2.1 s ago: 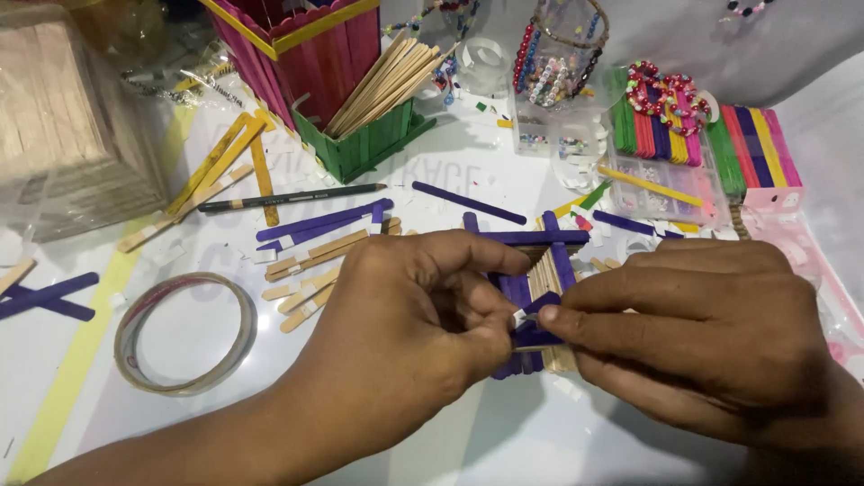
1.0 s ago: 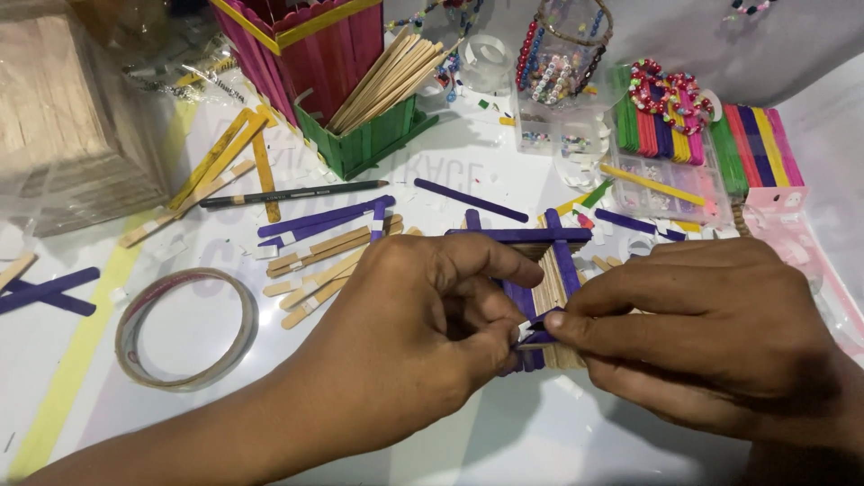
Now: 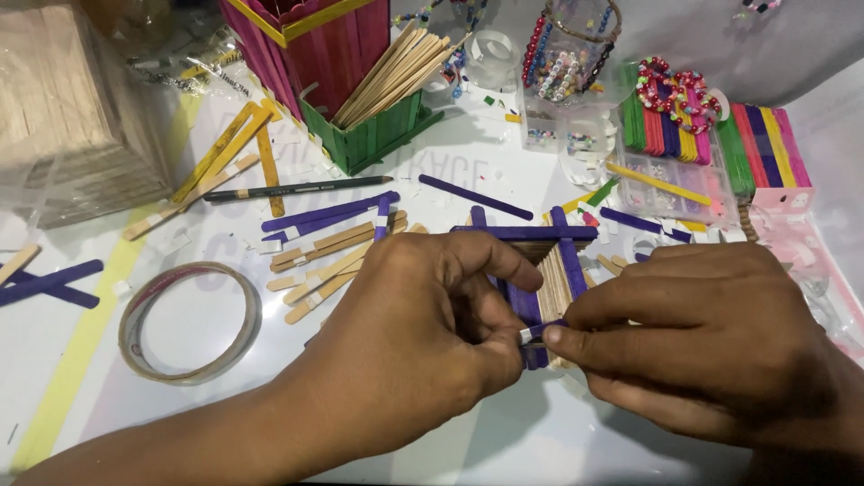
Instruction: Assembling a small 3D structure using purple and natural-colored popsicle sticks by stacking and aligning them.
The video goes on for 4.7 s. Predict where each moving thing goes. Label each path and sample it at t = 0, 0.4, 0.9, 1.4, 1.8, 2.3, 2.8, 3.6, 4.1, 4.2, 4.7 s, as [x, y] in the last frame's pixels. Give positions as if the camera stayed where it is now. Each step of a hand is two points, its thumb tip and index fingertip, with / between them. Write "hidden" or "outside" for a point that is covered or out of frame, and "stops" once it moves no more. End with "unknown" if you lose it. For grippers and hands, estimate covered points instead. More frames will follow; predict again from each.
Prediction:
purple popsicle stick with white tape: [533, 333] [532, 323] [537, 323] [535, 321] [541, 324] [549, 323] [530, 305] [528, 315] [517, 317] stops
yellow and black utility knife: [543, 347] [542, 345] [544, 346] [539, 344] [538, 342] [580, 341] [630, 340] [633, 366] [634, 373] [634, 371] [628, 374]
left hand: [499, 346]/[540, 308] [510, 353]/[539, 300] [527, 323]/[545, 289] [514, 344]/[525, 317] [517, 353]/[526, 347] [537, 328]/[551, 302] [530, 279]/[524, 264] [521, 288]/[502, 286] [513, 291]/[487, 282] stops
right hand: [574, 369]/[558, 349] [573, 361]/[557, 337] [583, 362]/[564, 337] [622, 380]/[563, 346] [610, 379]/[556, 349] [644, 368]/[612, 326] [574, 303]/[596, 275] [552, 326]/[564, 312] [544, 316]/[550, 306] [549, 317]/[551, 301] [538, 321]/[544, 311]

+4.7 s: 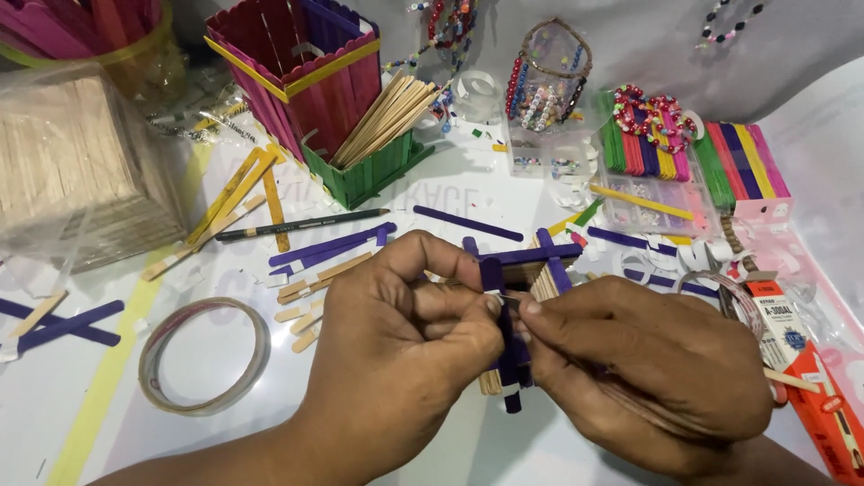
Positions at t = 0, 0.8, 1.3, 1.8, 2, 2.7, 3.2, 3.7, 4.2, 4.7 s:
right hand: [520, 334]/[524, 325] [519, 331]/[523, 318] [519, 330]/[522, 321] [518, 332]/[527, 314] [519, 331]/[523, 318] [522, 336]/[524, 315] [522, 325]/[538, 312] [521, 330]/[535, 320] stops

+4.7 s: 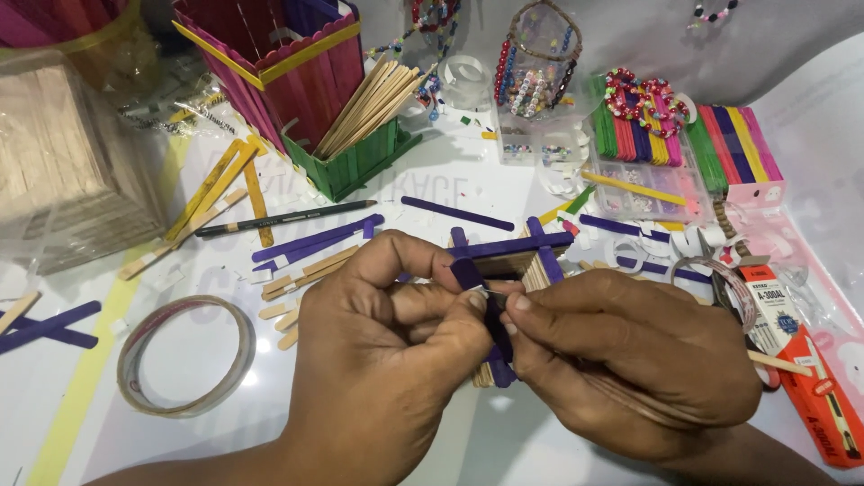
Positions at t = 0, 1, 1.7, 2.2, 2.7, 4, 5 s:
purple popsicle stick with white tape: [493, 320] [494, 320] [496, 322] [495, 315] [496, 318] [505, 372] [517, 383]
yellow and black utility knife: [587, 364] [585, 358] [584, 352] [581, 355] [576, 343] [607, 401] [615, 391]
left hand: [474, 304]/[454, 295] [483, 296]/[460, 290] [484, 304]/[457, 291] [485, 289]/[464, 283] [483, 297]/[457, 291] [493, 351]/[498, 327] [527, 331]/[518, 282]
right hand: [503, 327]/[517, 315] [503, 327]/[511, 309] [503, 318]/[511, 304] [504, 323]/[512, 309] [512, 313]/[516, 298] [527, 323]/[523, 324] [548, 330]/[542, 327]

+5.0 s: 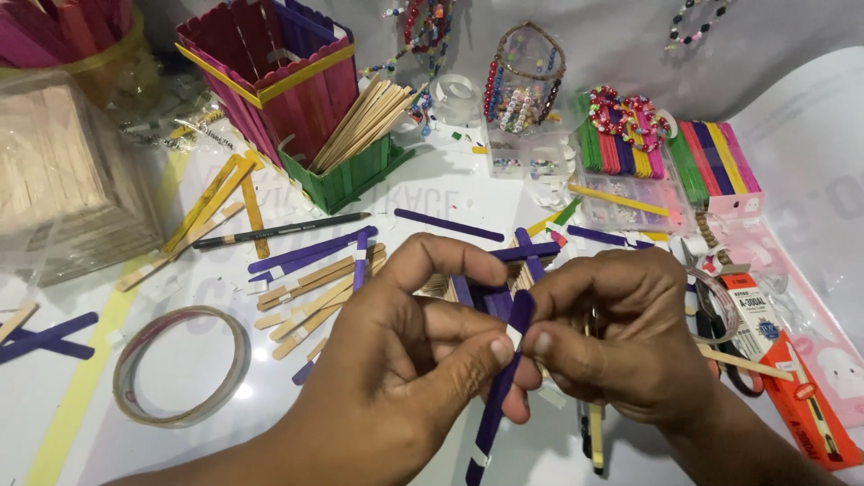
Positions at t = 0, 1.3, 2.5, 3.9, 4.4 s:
purple popsicle stick with white tape: [501, 385] [501, 424] [536, 441] [461, 250] [481, 259]
yellow and black utility knife: [593, 392] [599, 362] hidden [632, 367] [619, 376]
left hand: [509, 335]/[501, 289] [520, 387]/[516, 379] [460, 286]/[460, 306] [475, 288]/[471, 274] [500, 322]/[493, 301]
right hand: [529, 334]/[525, 332] [541, 372]/[536, 342] [599, 407]/[588, 407] [522, 349]/[520, 303] [521, 339]/[518, 327]

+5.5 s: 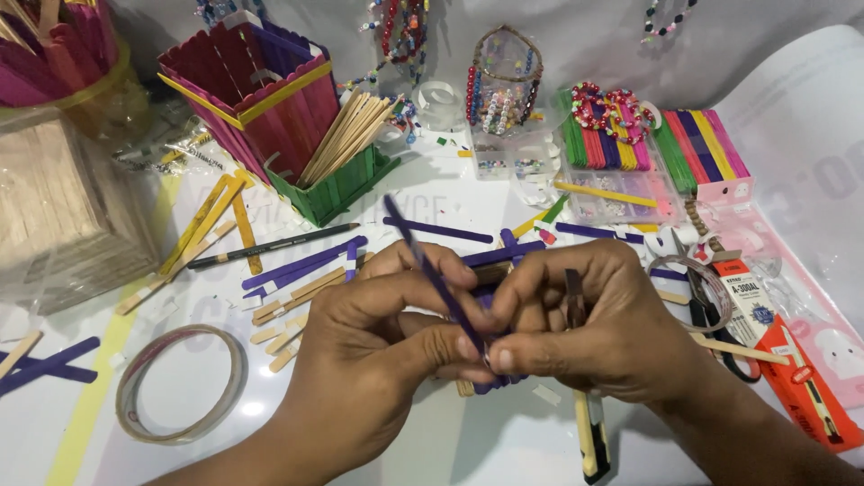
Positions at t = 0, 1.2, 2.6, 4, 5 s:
purple popsicle stick with white tape: [440, 286] [457, 370] [513, 342] [479, 400] [483, 395]
yellow and black utility knife: [585, 385] [649, 298] [559, 241] stops
left hand: [478, 342]/[476, 324] [479, 367]/[492, 341] [502, 389]/[526, 352] [493, 415]/[509, 390] [491, 389]/[493, 397]
right hand: [493, 361]/[500, 324] [574, 247]/[562, 204] [535, 309]/[532, 302] [517, 351]/[515, 347] [521, 355]/[515, 349]

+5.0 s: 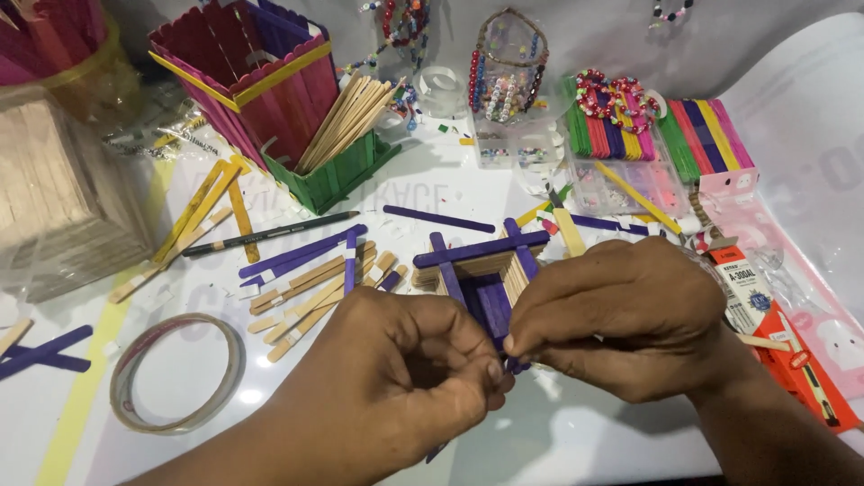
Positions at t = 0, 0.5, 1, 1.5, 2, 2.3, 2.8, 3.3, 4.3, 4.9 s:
purple popsicle stick with white tape: [483, 392] [501, 374] [484, 420] [481, 397] [495, 378] [495, 373] [483, 413] [496, 391] [484, 401] [491, 329]
left hand: [491, 385]/[493, 393] [490, 372]/[487, 373] [498, 384]/[506, 381] [500, 376]/[500, 384] [471, 385]/[463, 402] [482, 373]/[473, 389] [483, 389]/[485, 389] [486, 390]/[479, 400] [468, 366]/[472, 369] [313, 265]/[259, 315]
right hand: [523, 351]/[517, 345] [515, 347]/[508, 341] [534, 317]/[531, 324] [534, 307]/[521, 324] [519, 331]/[507, 332] [512, 360]/[511, 339] [505, 358]/[502, 333] [500, 376]/[506, 350] [506, 349]/[504, 333] [583, 289]/[587, 264]

